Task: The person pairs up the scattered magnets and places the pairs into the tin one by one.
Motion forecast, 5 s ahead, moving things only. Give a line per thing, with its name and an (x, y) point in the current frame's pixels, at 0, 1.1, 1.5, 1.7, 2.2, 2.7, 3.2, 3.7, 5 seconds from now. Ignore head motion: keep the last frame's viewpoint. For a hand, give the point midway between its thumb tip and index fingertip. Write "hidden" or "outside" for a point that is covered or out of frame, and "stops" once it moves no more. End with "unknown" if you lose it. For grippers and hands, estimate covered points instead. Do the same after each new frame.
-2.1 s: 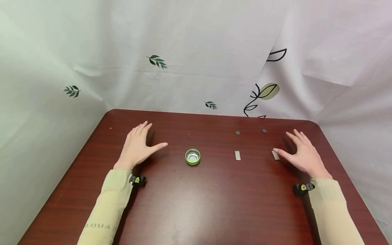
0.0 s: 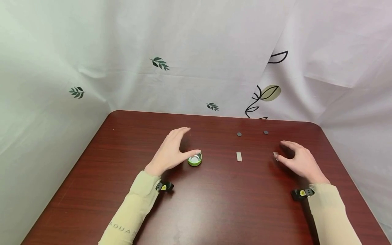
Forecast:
rectangular silver magnet: (276, 157) (276, 157) (276, 157) (276, 157) (277, 157) (275, 157) (269, 157) (265, 158) (255, 158)
left hand: (191, 140) (228, 151) (238, 156) (240, 157) (242, 157) (239, 157) stops
right hand: (278, 150) (280, 153) (280, 154) (279, 155) (277, 156) (274, 158) (268, 158) (264, 158) (253, 158)

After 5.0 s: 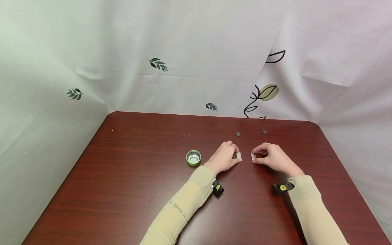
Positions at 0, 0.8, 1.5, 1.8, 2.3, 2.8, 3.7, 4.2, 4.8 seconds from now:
rectangular silver magnet: (254, 158) (242, 156) stops
left hand: (238, 157) (238, 157) (238, 157) (238, 157) (238, 156) (232, 150) (210, 144) (200, 149) (193, 158)
right hand: (252, 158) (246, 157) (242, 157) stops

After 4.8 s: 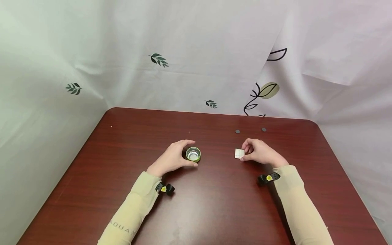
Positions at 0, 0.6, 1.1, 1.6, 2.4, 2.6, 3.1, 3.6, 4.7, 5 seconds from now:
small green metal tin: (193, 154) (197, 154) (202, 154) stops
rectangular silver magnet: (238, 154) (238, 154) (238, 152) (238, 152) (237, 147) (236, 146) (234, 144) (231, 146) (218, 150) (216, 150)
rectangular silver magnet: (242, 154) (242, 154) (243, 153) (242, 153) (241, 148) (240, 147) (238, 145) (235, 146) (223, 151) (221, 150)
left hand: (193, 155) (196, 156) (201, 156) stops
right hand: (241, 156) (240, 157) (241, 155) (240, 154) (239, 150) (238, 150) (237, 146) (233, 146) (220, 150) (218, 149)

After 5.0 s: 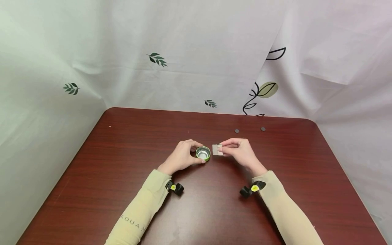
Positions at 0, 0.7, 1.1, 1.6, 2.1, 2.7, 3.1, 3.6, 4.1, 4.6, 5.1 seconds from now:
rectangular silver magnet: (215, 150) (209, 151) (207, 151) (203, 152) stops
rectangular silver magnet: (220, 150) (214, 151) (211, 151) (207, 151) stops
right hand: (217, 148) (210, 149) (208, 149) (202, 150) (199, 153) (200, 152) (204, 153) (204, 152) (205, 148) (207, 146) (213, 145)

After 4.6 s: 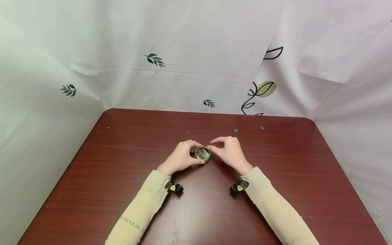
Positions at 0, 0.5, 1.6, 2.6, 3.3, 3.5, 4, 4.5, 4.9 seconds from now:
left hand: (201, 156) (201, 156) (200, 145) (212, 124) (226, 121) (230, 121) (238, 127) (238, 131) (240, 136)
right hand: (206, 146) (212, 145) (229, 141) (252, 129) (269, 122) (270, 122) (267, 125) (262, 127) (261, 129)

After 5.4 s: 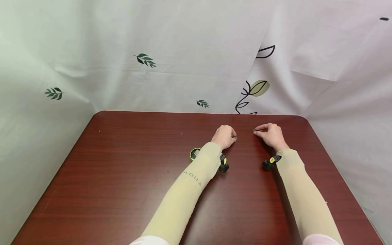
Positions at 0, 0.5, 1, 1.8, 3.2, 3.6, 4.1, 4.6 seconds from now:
round dark magnet: (255, 131) (252, 136) (249, 139) (245, 142) (243, 143) (243, 144) (241, 144) (238, 146)
left hand: (234, 138) (234, 138) (234, 140) (236, 142) (238, 142) (234, 135) (225, 127) (215, 125)
right hand: (254, 131) (251, 136) (248, 139) (244, 143) (241, 145) (241, 145) (239, 146) (236, 146)

